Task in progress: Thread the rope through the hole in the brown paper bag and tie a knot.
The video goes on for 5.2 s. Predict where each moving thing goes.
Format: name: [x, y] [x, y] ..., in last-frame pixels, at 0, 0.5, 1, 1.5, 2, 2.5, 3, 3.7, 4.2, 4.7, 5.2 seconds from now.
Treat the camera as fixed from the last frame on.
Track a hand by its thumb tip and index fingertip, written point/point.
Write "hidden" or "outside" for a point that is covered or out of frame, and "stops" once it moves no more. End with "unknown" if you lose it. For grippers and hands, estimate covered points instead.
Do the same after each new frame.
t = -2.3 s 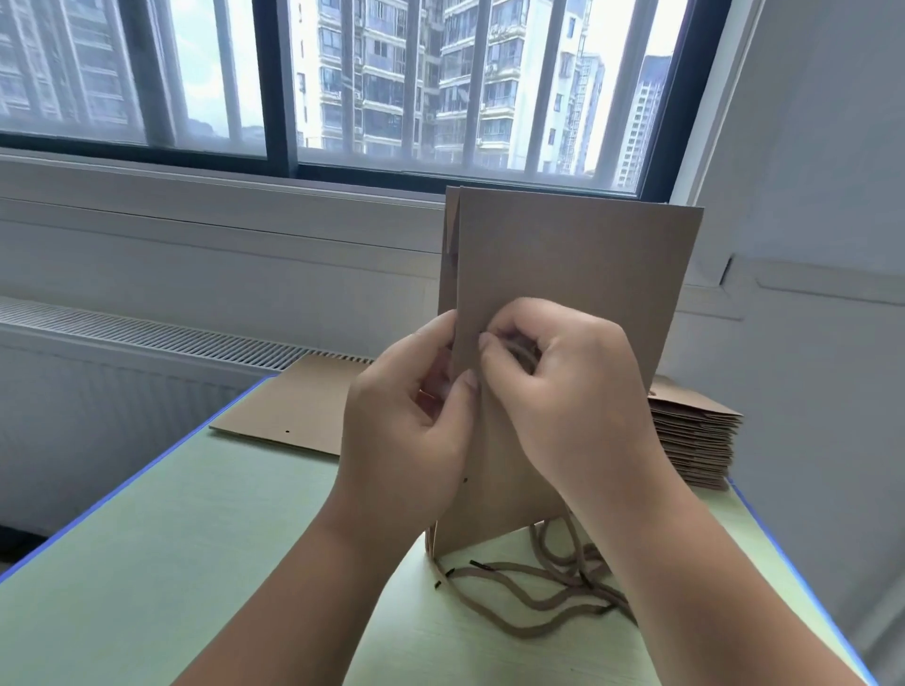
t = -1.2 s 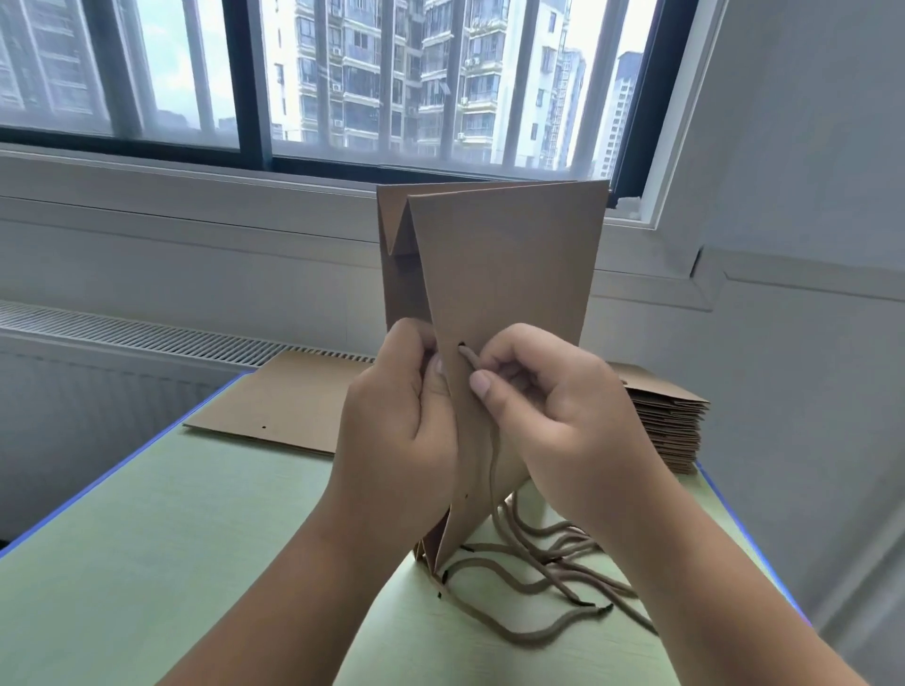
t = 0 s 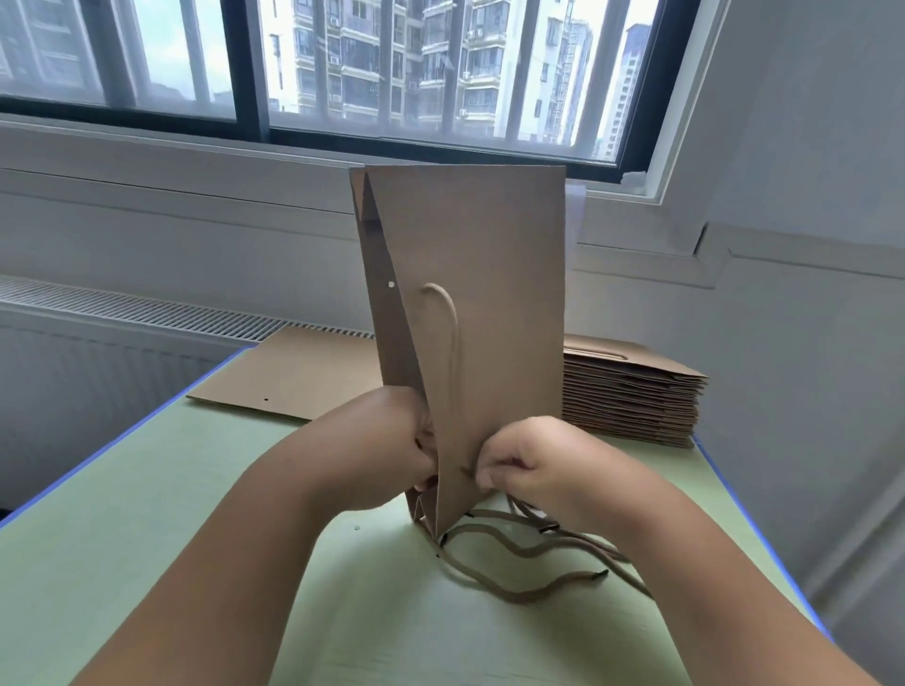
brown paper bag: [474, 339] [473, 338] [488, 331] [486, 328] [494, 324] [496, 323] [498, 317] [513, 331] [524, 329] [527, 322] [541, 306]
brown rope handle: [457, 361] [453, 359] [466, 355] [472, 342] [483, 335] [498, 337] [501, 338] [505, 345] [503, 354] [495, 355] [449, 340]
left hand: [418, 457]/[437, 473] [438, 441]/[438, 459] [451, 452]/[459, 454] [437, 447]/[460, 446] [445, 446]/[463, 447] [452, 416]/[474, 449] [448, 406]/[465, 434] [438, 410]/[487, 415] [447, 373]/[468, 345] [459, 371]/[495, 364] [429, 349]/[442, 330]
right hand: [478, 471]/[486, 486] [438, 439]/[477, 443] [465, 449]/[464, 450] [467, 429]/[463, 433] [463, 426]/[465, 433] [467, 429]/[477, 435] [468, 432]/[482, 437] [477, 414]/[519, 426] [478, 423]/[506, 430] [456, 419]/[503, 432] [568, 347]/[596, 351]

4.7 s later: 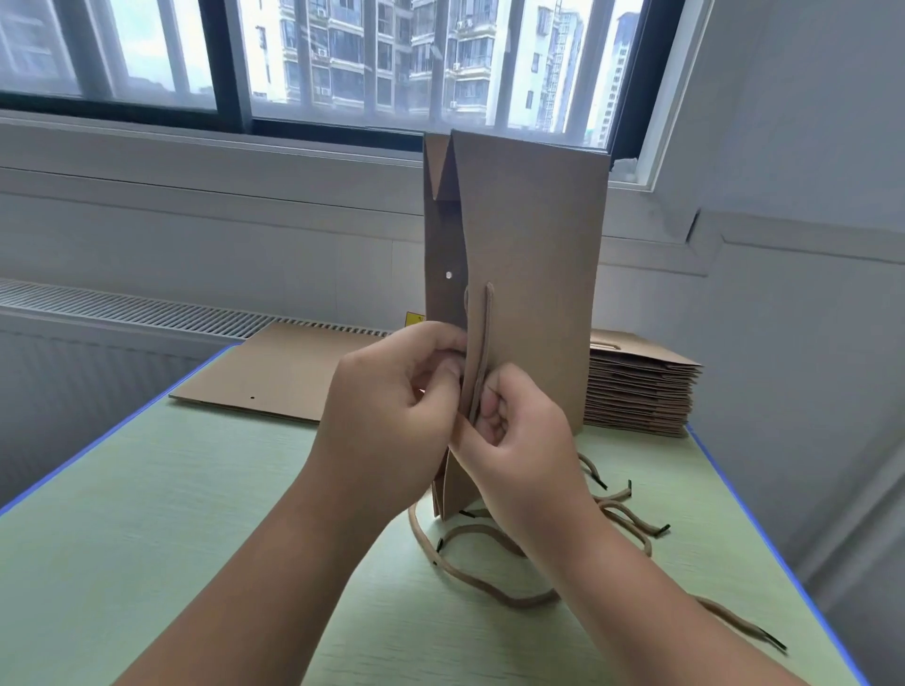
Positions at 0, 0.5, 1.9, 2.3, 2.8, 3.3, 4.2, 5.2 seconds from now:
brown paper bag: [516, 311] [530, 295] [521, 281] [496, 266] [467, 286] [434, 290] [458, 277] [480, 258]
brown rope handle: [484, 347] [436, 332] hidden hidden hidden hidden hidden hidden
brown rope handle: [441, 566] [441, 566] [441, 566] [441, 566] [394, 486] [441, 433] [417, 331] [445, 360]
left hand: [446, 364]/[483, 356] [415, 341]/[428, 322] [398, 314]/[425, 283] [380, 315]/[397, 307] [366, 327]/[379, 318] [347, 316]/[351, 291] [416, 338]/[412, 328] [406, 337]/[416, 337]
right hand: [445, 413]/[493, 425] [560, 337]/[588, 341] [643, 310]/[658, 300] [600, 324]/[602, 293] [400, 492]/[400, 464] [471, 423]/[450, 393] [471, 318]/[482, 293] [415, 323]/[411, 317]

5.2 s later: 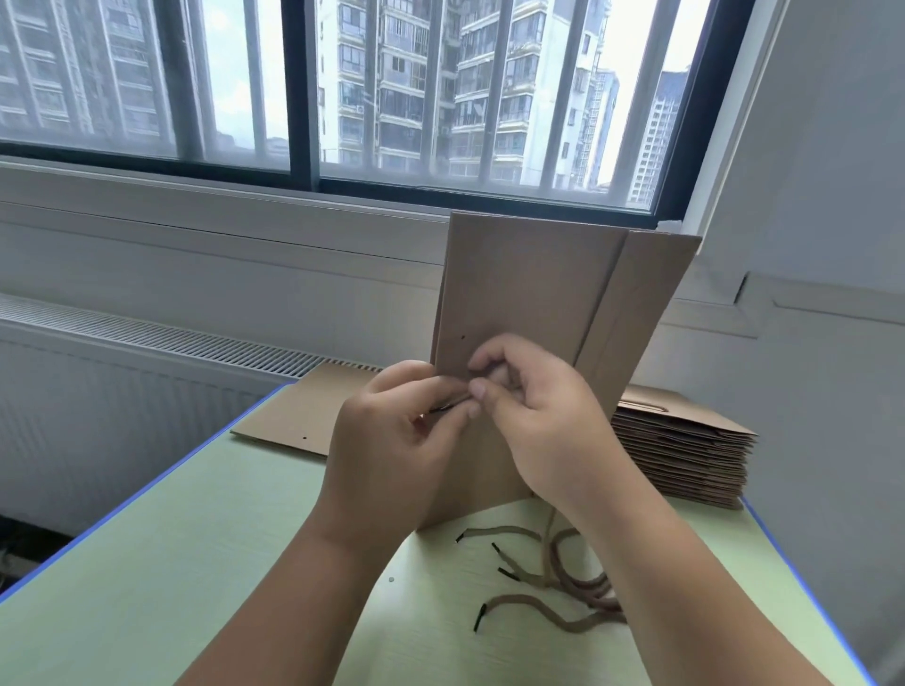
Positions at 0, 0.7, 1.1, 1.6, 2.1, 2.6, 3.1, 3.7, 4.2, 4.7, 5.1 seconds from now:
brown paper bag: [537, 325] [536, 335] [530, 332] [518, 336] [497, 381] [514, 363] [520, 381] [524, 396] [530, 380] [528, 373] [518, 373]
brown rope handle: hidden hidden hidden hidden hidden hidden hidden [468, 347] [468, 350] [460, 340] [451, 336]
brown rope handle: [530, 446] [535, 462] [544, 477] [535, 491] [533, 490] [534, 502] [556, 493] [553, 467] [509, 471] [498, 472] [491, 466]
left hand: [464, 396]/[474, 397] [459, 392]/[470, 397] [464, 399]/[472, 391] [454, 392]/[468, 386] [460, 385]/[476, 332] [465, 390]/[492, 333] [470, 354]/[495, 368] [476, 388]/[486, 412] [470, 427]/[477, 450] [460, 444]/[478, 464] [439, 462]/[474, 482]
right hand: [472, 383]/[470, 378] [463, 395]/[468, 398] [477, 399]/[479, 409] [478, 393]/[475, 401] [501, 349]/[492, 353] [496, 356]/[492, 364] [496, 361]/[496, 365] [499, 371]/[503, 374] [506, 452]/[497, 484] [482, 541]/[494, 554] [491, 573]/[490, 585]

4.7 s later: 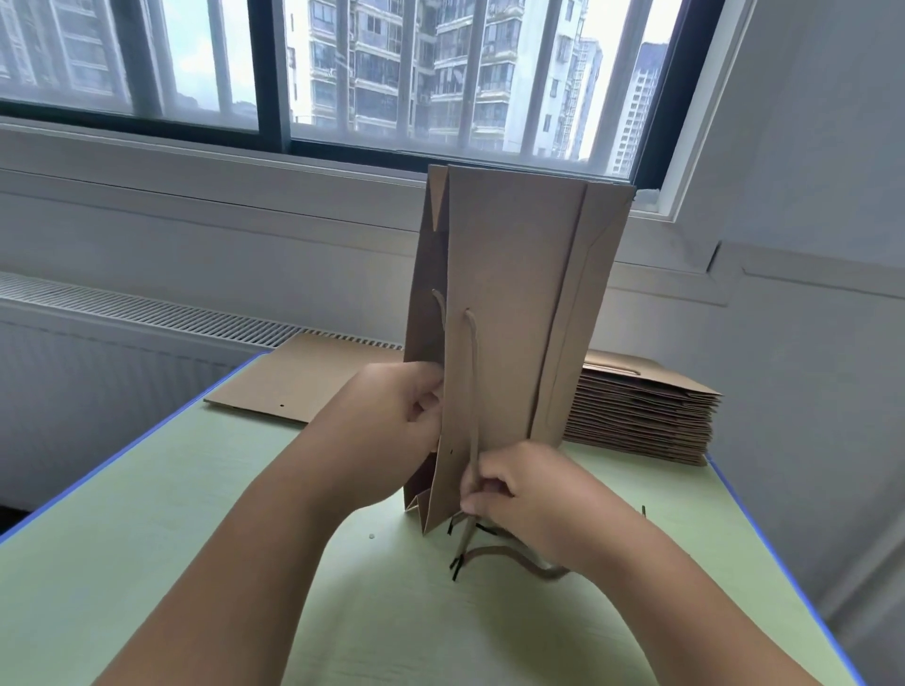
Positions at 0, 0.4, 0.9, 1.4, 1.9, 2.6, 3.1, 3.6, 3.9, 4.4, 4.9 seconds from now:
brown paper bag: [506, 332] [496, 333] [510, 335] [508, 334] [526, 336] [550, 332] [598, 322] [559, 334] [563, 339] [560, 337] [536, 335]
brown rope handle: [438, 300] [429, 296] [443, 300] [441, 299] [459, 299] [476, 310] [489, 309] [502, 308] [507, 307] [502, 308] [482, 310]
brown rope handle: [475, 424] [468, 418] [491, 385] [494, 386] [503, 390] [514, 391] [540, 380] [523, 371] [529, 373] [514, 375] [501, 369]
left hand: [439, 402]/[456, 422] [417, 421]/[452, 440] [416, 422]/[455, 438] [417, 432]/[463, 439] [423, 443]/[470, 450] [431, 443]/[456, 466] [455, 407]/[492, 421] [440, 394]/[501, 399] [442, 382]/[493, 381] [460, 358]/[476, 352] [479, 372]/[506, 376]
right hand: [460, 497]/[472, 509] [469, 527]/[468, 538] [469, 468]/[476, 479] [474, 452]/[476, 463] [448, 459]/[478, 464] [460, 440]/[516, 445] [466, 421]/[516, 439] [490, 432]/[513, 441] [501, 437]/[518, 438] [497, 446]/[512, 441] [459, 430]/[480, 436]

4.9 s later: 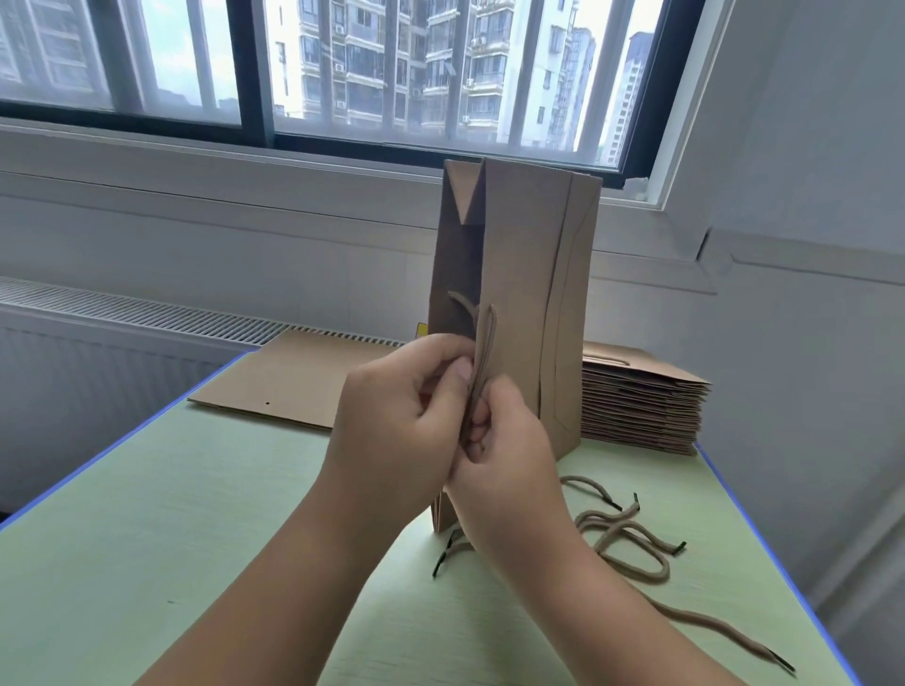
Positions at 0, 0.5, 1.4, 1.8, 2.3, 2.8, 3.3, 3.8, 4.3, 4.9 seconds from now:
brown paper bag: [516, 325] [522, 326] [544, 292] [499, 375] [500, 386] [516, 388] [634, 264] [610, 335] [572, 348] [574, 343]
brown rope handle: [482, 361] [469, 351] [484, 249] [500, 303] [518, 321] [529, 318] [665, 222] [615, 339] [577, 355] hidden
left hand: [459, 364]/[485, 368] [444, 413]/[487, 380] [386, 266]/[440, 210] [415, 282]/[402, 227] [417, 309]/[400, 304] [362, 336]/[361, 313] [422, 218]/[431, 214] [498, 298]/[505, 313] [485, 346]/[492, 340] [557, 365]/[561, 320]
right hand: [441, 424]/[462, 430] [448, 429]/[461, 428] [717, 282]/[761, 219] [667, 310]/[659, 321] [667, 335]/[662, 322] [693, 333]/[685, 328] outside [779, 341]/[758, 341] [680, 389]/[668, 375] [607, 393]/[604, 338]

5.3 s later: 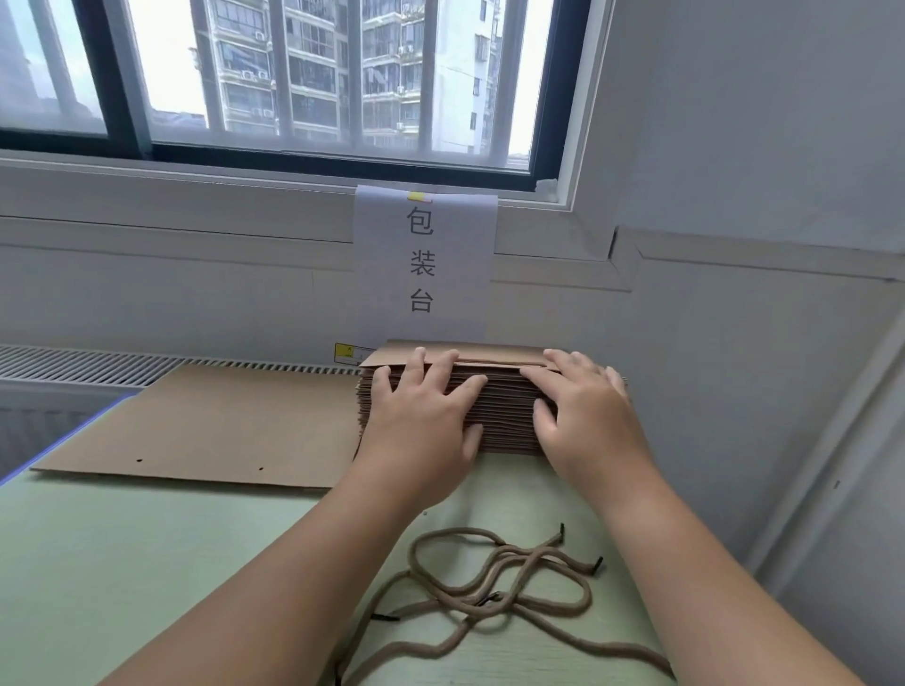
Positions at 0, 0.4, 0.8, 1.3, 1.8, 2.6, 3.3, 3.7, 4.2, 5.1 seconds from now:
brown paper bag: [485, 356] [487, 355] [487, 364] [485, 377] [486, 379] [490, 365] stops
brown rope handle: hidden hidden hidden [492, 398] [486, 400] [494, 367] stops
brown paper bag: [222, 423] [222, 423] [222, 423] [222, 423] [222, 423] [222, 423] [222, 423] [213, 447] [198, 458] [226, 399]
left hand: [483, 416]/[482, 362] [481, 415]/[475, 363] [488, 439]/[473, 366] [486, 459]/[468, 390] [481, 455]/[469, 395] [438, 433]/[432, 376] [315, 520]/[312, 470] [303, 517]/[277, 536] [257, 466]/[224, 492] [138, 377]/[103, 383]
right hand: [539, 407]/[522, 373] [537, 409]/[524, 371] [516, 424]/[509, 364] [521, 448]/[503, 386] [521, 449]/[504, 392] [482, 423]/[473, 372] [355, 528]/[336, 483] [327, 529]/[319, 507] [315, 551]/[283, 547] [308, 559]/[268, 523]

